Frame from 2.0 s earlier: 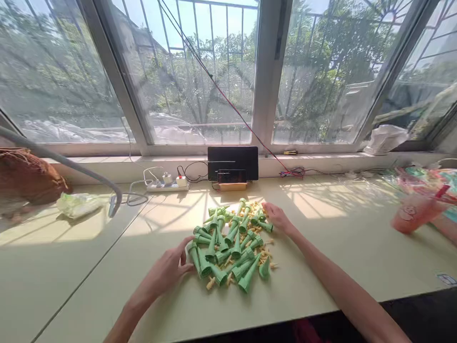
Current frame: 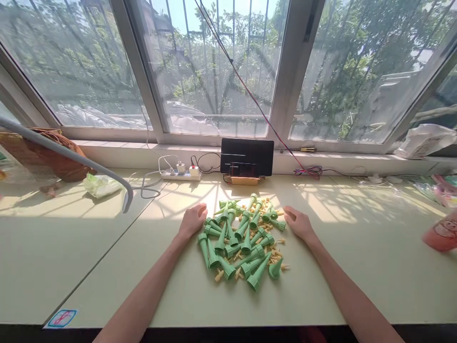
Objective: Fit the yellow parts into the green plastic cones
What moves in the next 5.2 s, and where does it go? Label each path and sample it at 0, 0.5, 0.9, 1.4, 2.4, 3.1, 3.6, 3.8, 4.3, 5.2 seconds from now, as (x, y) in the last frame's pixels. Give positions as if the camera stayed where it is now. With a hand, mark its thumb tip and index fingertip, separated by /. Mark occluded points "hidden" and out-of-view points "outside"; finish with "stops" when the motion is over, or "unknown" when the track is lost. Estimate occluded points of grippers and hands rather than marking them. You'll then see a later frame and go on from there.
green plastic cone: (241, 230) (241, 230) (241, 230) (241, 230) (241, 230) (242, 220) (242, 222) (243, 221) (239, 212) (226, 196)
left hand: (207, 211)/(209, 207) (206, 207)/(207, 203) (221, 211)/(223, 207) (230, 221)/(232, 223) (230, 223)/(234, 224) (241, 228)/(241, 225) (245, 230)/(241, 226) (245, 230)/(242, 226) (239, 221)/(237, 216) (226, 205)/(227, 203)
right hand: (287, 215)/(283, 209) (285, 210)/(284, 206) (262, 221)/(259, 216) (257, 226)/(253, 222) (262, 224)/(256, 221) (250, 226)/(245, 219) (249, 232)/(244, 225) (249, 232)/(244, 224) (258, 223)/(254, 226) (271, 212)/(270, 220)

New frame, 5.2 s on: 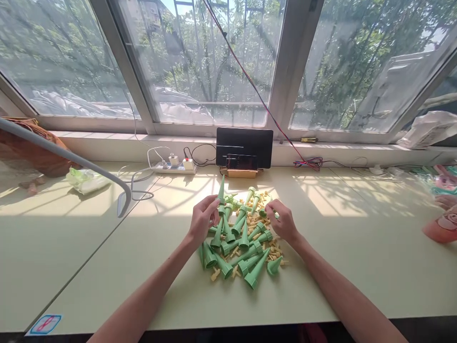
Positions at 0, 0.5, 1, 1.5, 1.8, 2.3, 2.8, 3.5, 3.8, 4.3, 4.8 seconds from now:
green plastic cone: (221, 191) (220, 191) (222, 193) (226, 195) (226, 196) (228, 197) (229, 197) (229, 196) (228, 196) (245, 218) (264, 282)
small yellow plastic valve: hidden hidden hidden hidden (285, 278) (285, 278) (285, 278) (289, 282) (275, 227) hidden hidden
left hand: (221, 201)/(223, 198) (217, 199)/(221, 197) (221, 201)/(223, 199) (223, 204)/(226, 202) (224, 203)/(225, 202) (226, 205)/(227, 203) (226, 205)/(228, 203) (226, 205)/(229, 202) (227, 205)/(228, 203) (243, 236)/(244, 226) (254, 302)/(262, 294)
right hand: (269, 207)/(268, 215) (261, 212)/(262, 220) (252, 232)/(248, 227) (257, 230)/(253, 226) (253, 229)/(250, 226) (252, 227)/(249, 227) (261, 217)/(259, 218) (293, 276)/(295, 279) (275, 225)/(280, 231) (290, 254)/(286, 249) (273, 310)/(259, 304)

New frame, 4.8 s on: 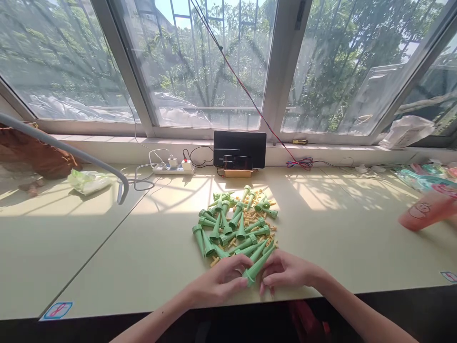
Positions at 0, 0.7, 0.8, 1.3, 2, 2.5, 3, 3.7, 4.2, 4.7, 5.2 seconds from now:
green plastic cone: (258, 266) (245, 244) (244, 242) (245, 240) (226, 203) (226, 208) (185, 210) (201, 204) (206, 197) (216, 187) (219, 190)
pile of green cones and yellow parts: (236, 229) (233, 220) (232, 220) (239, 221) stops
left hand: (248, 281)/(256, 275) (240, 254)/(246, 251) (239, 252)/(245, 248) (239, 253)/(245, 246) (225, 216)/(225, 206) (224, 219)/(226, 209) (186, 225)/(184, 217) (200, 216)/(200, 208) (206, 209)/(206, 201) (217, 197)/(215, 193) (221, 202)/(218, 198)
right hand: (265, 287)/(253, 285) (265, 251)/(257, 246) (266, 248)/(258, 243) (265, 257)/(257, 255) (248, 262)/(239, 253) (249, 267)/(242, 267) (257, 187)/(254, 188) (251, 192)/(247, 194) (252, 193)/(248, 194) (253, 192)/(249, 192) (255, 190)/(252, 189)

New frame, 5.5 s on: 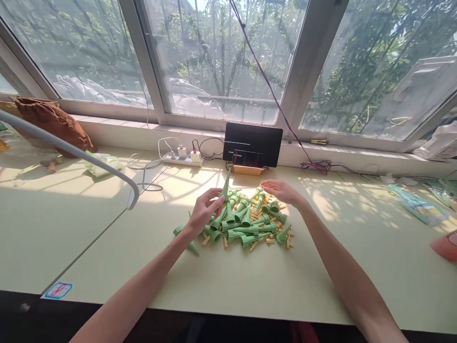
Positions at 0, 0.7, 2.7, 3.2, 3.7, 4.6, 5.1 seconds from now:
green plastic cone: (226, 187) (228, 188) (226, 209) (229, 210) (232, 210) (232, 196) (226, 192)
left hand: (227, 198)/(225, 194) (227, 200)/(228, 197) (235, 214)/(234, 214) (236, 214)/(234, 213) (244, 216)/(233, 211) (228, 199)/(230, 198) (226, 197)/(223, 203)

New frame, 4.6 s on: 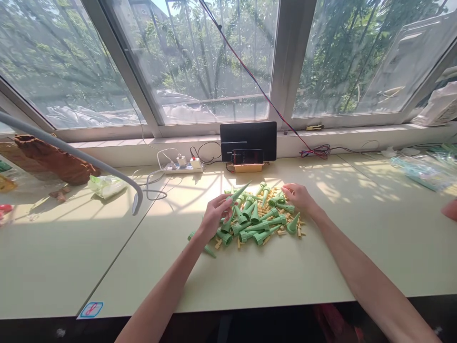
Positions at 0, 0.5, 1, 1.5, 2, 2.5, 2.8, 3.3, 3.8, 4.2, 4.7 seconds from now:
green plastic cone: (237, 195) (231, 192) (235, 193) (239, 194) (241, 195) (242, 196) (242, 196) (241, 195) (242, 196) stops
small yellow plastic valve: hidden hidden hidden hidden hidden (267, 195) (269, 194) (255, 193) (253, 202) stops
left hand: (234, 198)/(236, 197) (232, 197)/(230, 203) (237, 200)/(236, 204) (245, 206)/(242, 203) (245, 208)/(243, 203) (246, 208)/(243, 203) (246, 208)/(243, 203) (246, 207)/(244, 200) (247, 207)/(248, 200) (247, 207)/(253, 201) (247, 207)/(248, 199)
right hand: (283, 188)/(282, 191) (277, 189)/(276, 192) (269, 203)/(267, 204) (268, 203)/(267, 209) (266, 204)/(267, 207) (267, 202)/(269, 207) (267, 195)/(267, 197) (262, 191)/(258, 194) (256, 207)/(252, 202) (258, 206)/(254, 206) (259, 206)/(254, 208)

